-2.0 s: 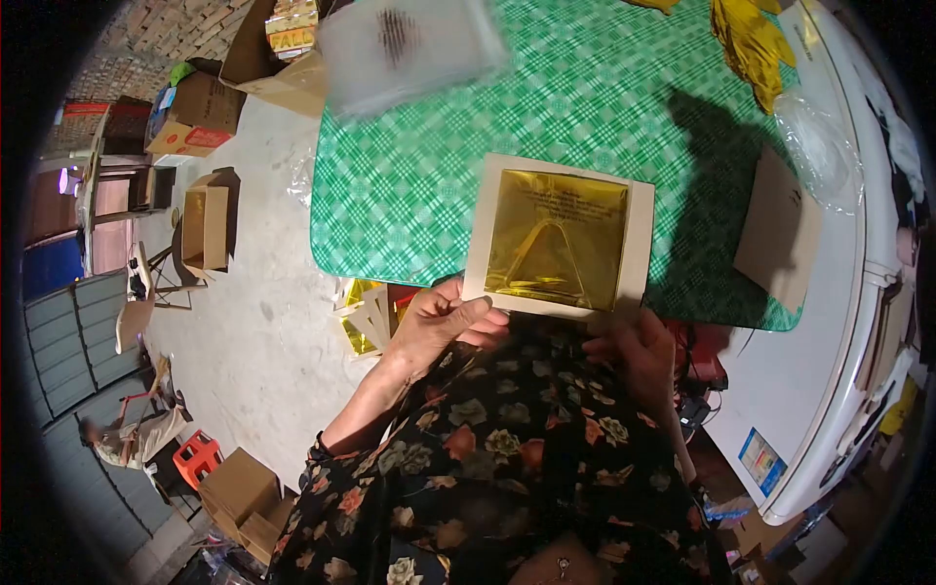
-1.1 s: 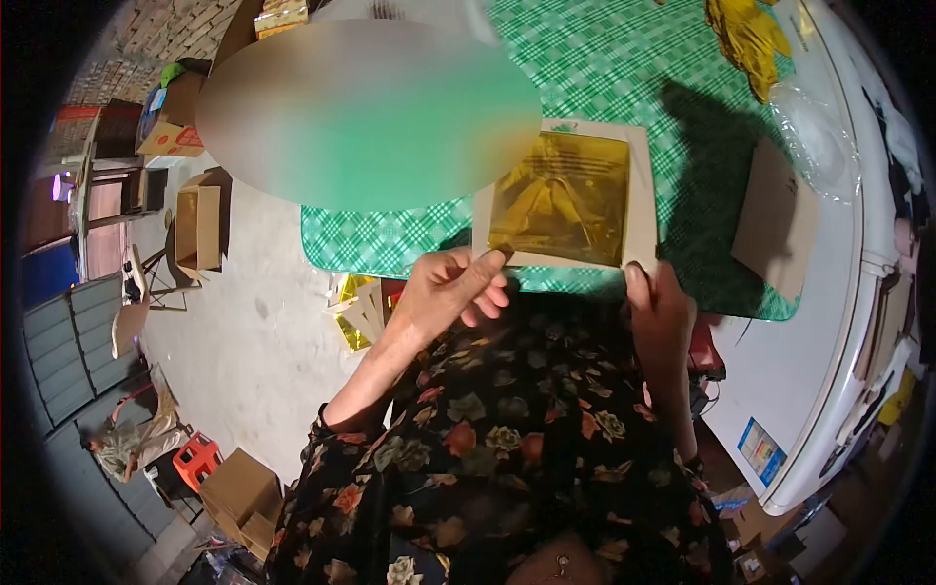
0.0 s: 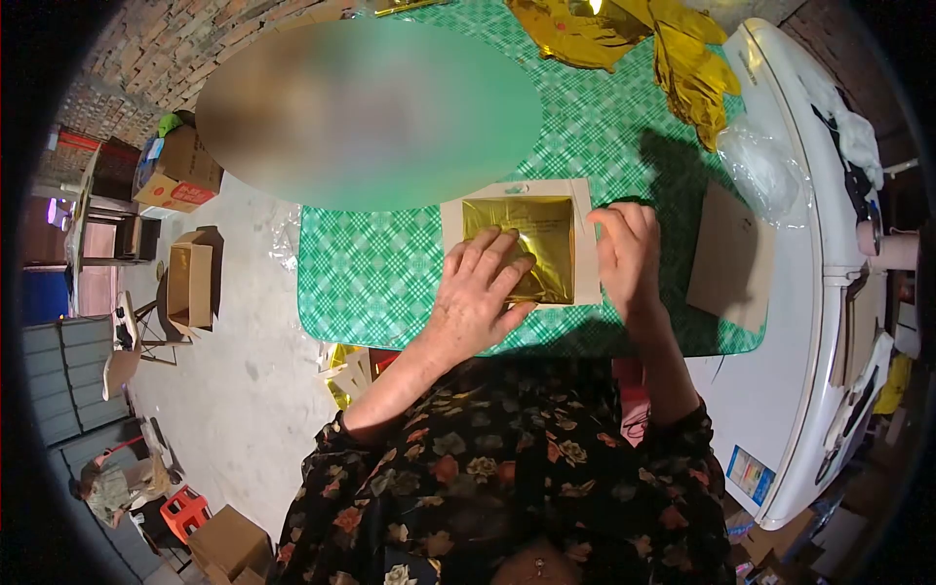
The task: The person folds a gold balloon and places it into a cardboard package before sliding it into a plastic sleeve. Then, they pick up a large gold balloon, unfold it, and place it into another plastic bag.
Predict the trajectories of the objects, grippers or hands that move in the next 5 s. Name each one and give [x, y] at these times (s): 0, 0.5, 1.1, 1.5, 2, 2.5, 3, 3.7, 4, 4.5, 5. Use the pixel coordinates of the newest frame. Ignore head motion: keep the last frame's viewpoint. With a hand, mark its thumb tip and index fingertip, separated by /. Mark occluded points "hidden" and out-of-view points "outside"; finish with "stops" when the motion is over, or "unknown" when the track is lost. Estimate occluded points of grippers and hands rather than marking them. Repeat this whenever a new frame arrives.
gold balloon on cardboard card in clear sleeve: [519, 246] [520, 244] [519, 246] [518, 246] [526, 242] [523, 244] [521, 245] [520, 245] [520, 260] [511, 272] [513, 292]
left hand: [528, 303]/[527, 258] [533, 303]/[530, 258] [535, 304]/[530, 257] [535, 307]/[535, 256] [543, 306]/[552, 256] [535, 309]/[560, 255] [529, 310]/[555, 257] [530, 304]/[554, 256] [512, 318]/[522, 261] [469, 347]/[468, 306] [456, 359]/[459, 329]
right hand: [606, 237]/[596, 219] [591, 194]/[578, 173] [589, 196]/[578, 180] [600, 253]/[595, 234] [539, 345]/[544, 318] [545, 342]/[545, 320] [548, 340]/[544, 320] [547, 343]/[545, 320] [545, 348]/[543, 330] [526, 358]/[520, 343] [543, 369]/[547, 350]

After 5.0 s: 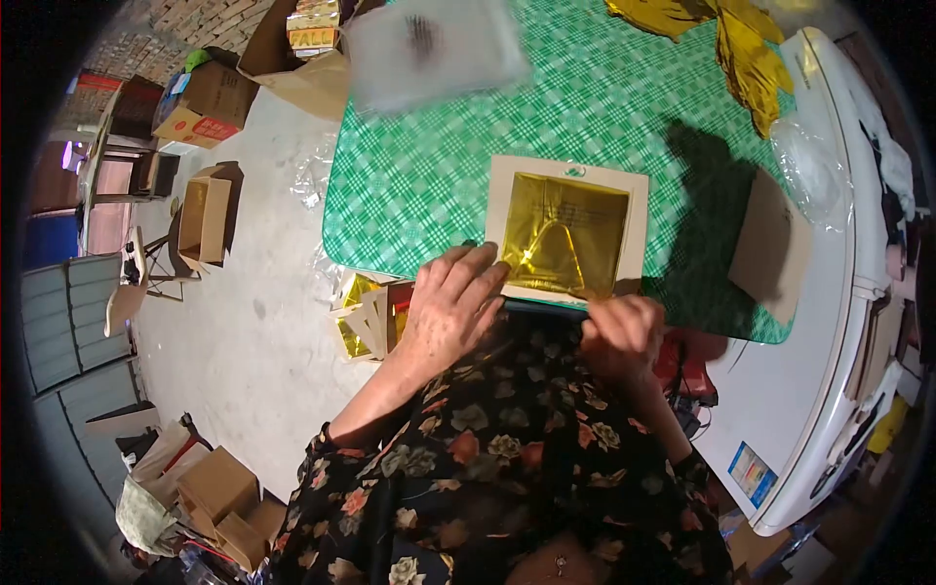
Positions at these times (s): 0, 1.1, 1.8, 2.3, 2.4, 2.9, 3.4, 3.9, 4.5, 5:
gold balloon on cardboard card in clear sleeve: [566, 233] [540, 271] [542, 266] [542, 270] [542, 273] [551, 274] [550, 284] [555, 285] [553, 283] [552, 276]
left hand: [495, 299]/[504, 264] [457, 305]/[469, 301] [463, 215]/[474, 226] [464, 222]/[465, 249] [465, 223]/[463, 255] [474, 229]/[486, 218] [490, 205]/[497, 222] [495, 210]/[498, 225] [478, 337]/[489, 310] [493, 354]/[498, 287]
right hand: [585, 320]/[594, 300] [631, 276]/[619, 259] [638, 252]/[617, 262] [633, 260]/[629, 283] [632, 262]/[630, 285] [640, 250]/[627, 256] [636, 226]/[629, 239] [658, 223]/[639, 243] [622, 347]/[616, 333] [611, 352]/[618, 316]

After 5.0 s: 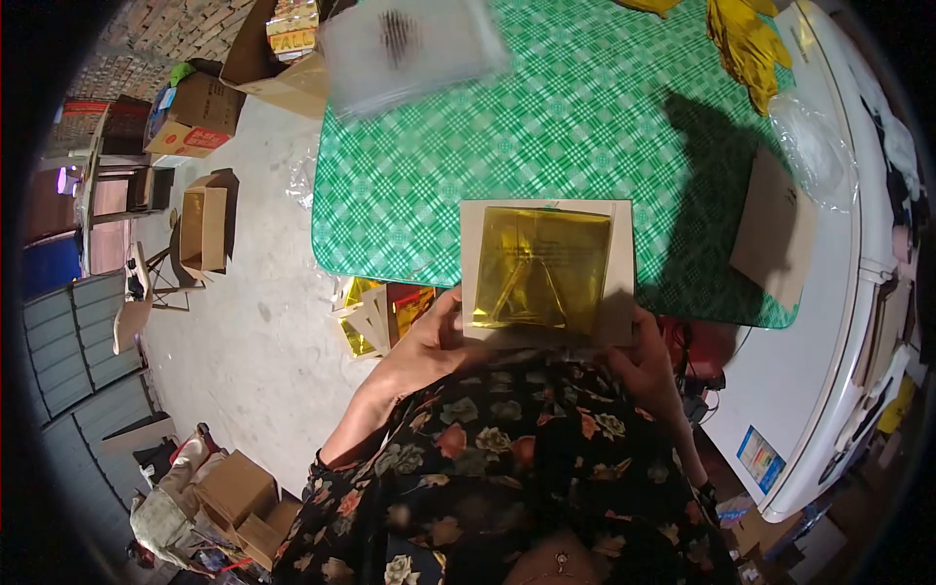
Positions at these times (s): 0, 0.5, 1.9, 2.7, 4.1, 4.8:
gold balloon on cardboard card in clear sleeve: [544, 271] [546, 261] [544, 235] [591, 162] stops
left hand: [487, 354]/[488, 285] [485, 336]/[484, 307] [500, 294]/[509, 304] [562, 259]/[580, 203] [571, 251]/[585, 184] [572, 251]/[592, 194]
right hand: [609, 345]/[615, 308] [606, 339]/[616, 316] [603, 318]/[613, 328] [613, 272]/[617, 242] [592, 261]/[612, 222] [588, 257]/[621, 214]

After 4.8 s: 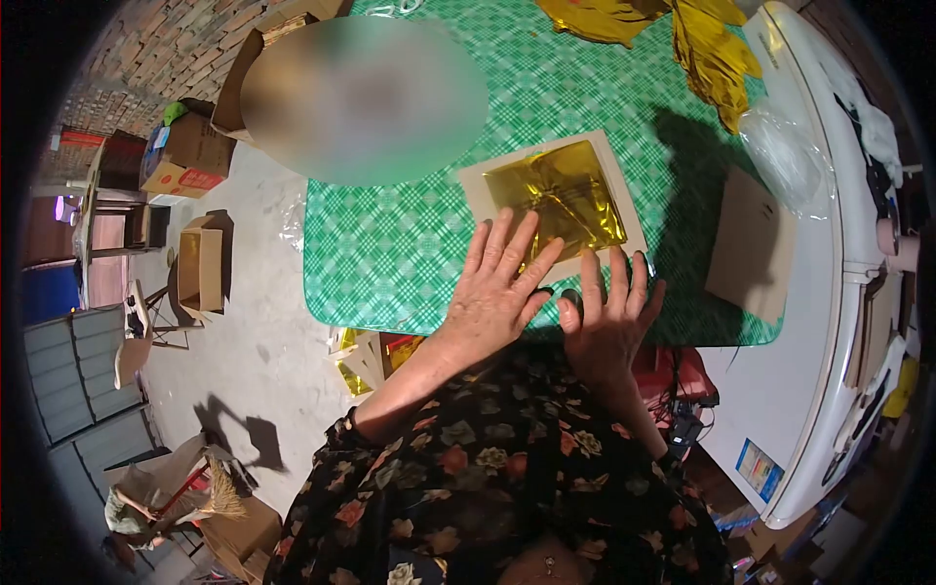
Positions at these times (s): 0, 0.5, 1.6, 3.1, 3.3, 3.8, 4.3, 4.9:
gold balloon on cardboard card in clear sleeve: [553, 206] [554, 207] [563, 206] [559, 210] [561, 210] [565, 210] [571, 204] [573, 206]
left hand: [546, 295]/[560, 240] [557, 276]/[571, 225] [600, 243]/[625, 210] [562, 281]/[597, 241] [560, 277]/[594, 237] [573, 288]/[609, 234] [607, 268]/[628, 216] [606, 271]/[631, 221]
right hand: [562, 299]/[591, 255] [561, 301]/[589, 260] [640, 312]/[641, 288] [586, 318]/[581, 291] [590, 319]/[582, 293] [590, 320]/[584, 290] [640, 311]/[644, 285] [646, 331]/[647, 319]

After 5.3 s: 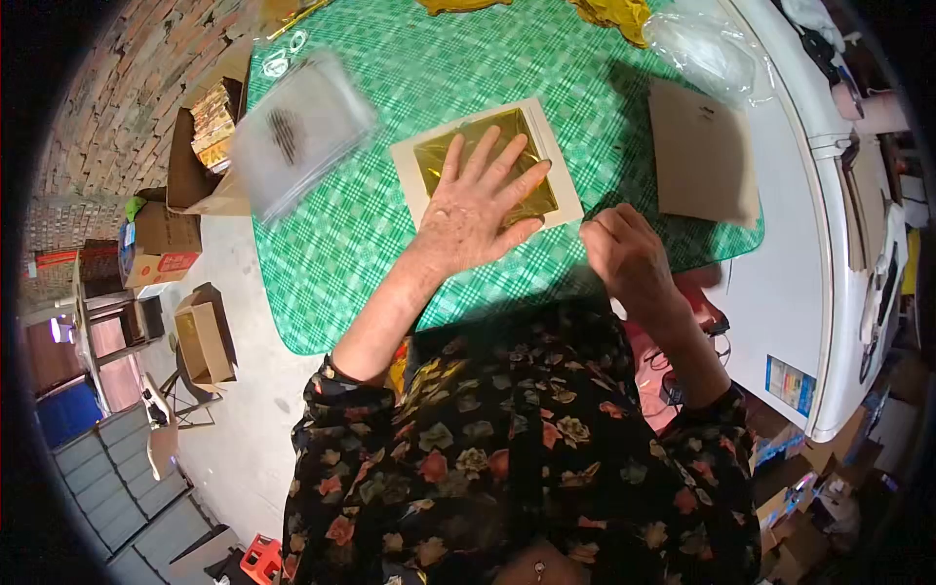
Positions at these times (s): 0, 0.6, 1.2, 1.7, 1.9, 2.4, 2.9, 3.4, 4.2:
gold balloon on cardboard card in clear sleeve: [486, 170] [485, 175] [483, 178] [481, 181] [482, 189] [483, 210] [485, 226] [485, 224] [484, 235]
right hand: [596, 248]/[597, 241] [569, 307]/[571, 303] [588, 335]/[602, 299] [525, 313]/[537, 311] [523, 334]/[528, 332] [667, 337]/[675, 338] [608, 302]/[589, 274] [605, 295]/[582, 271] [581, 275]/[591, 275]

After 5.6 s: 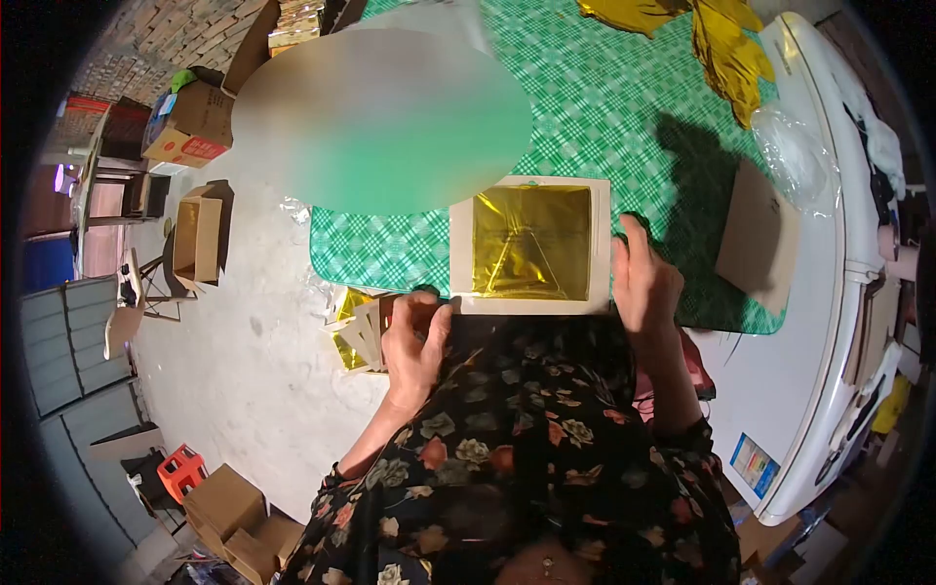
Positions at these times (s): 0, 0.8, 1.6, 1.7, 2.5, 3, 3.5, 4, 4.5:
gold balloon on cardboard card in clear sleeve: [531, 243] [506, 194] [501, 147] [499, 154] [275, 234] [356, 342] hidden hidden hidden
left hand: [446, 308]/[431, 303] [448, 281]/[439, 270] [419, 197]/[411, 185] [415, 191]/[410, 177] [272, 287]/[280, 298] [360, 368]/[351, 362] [290, 272]/[282, 262] [295, 146]/[296, 129] [517, 17]/outside
right hand: [616, 242]/[625, 220] [618, 155]/[614, 146] [589, 144]/[582, 144] [588, 138]/[579, 136] [516, 242]/[510, 238] [494, 282]/[491, 282] outside/[392, 583] outside [667, 82]/[666, 61]

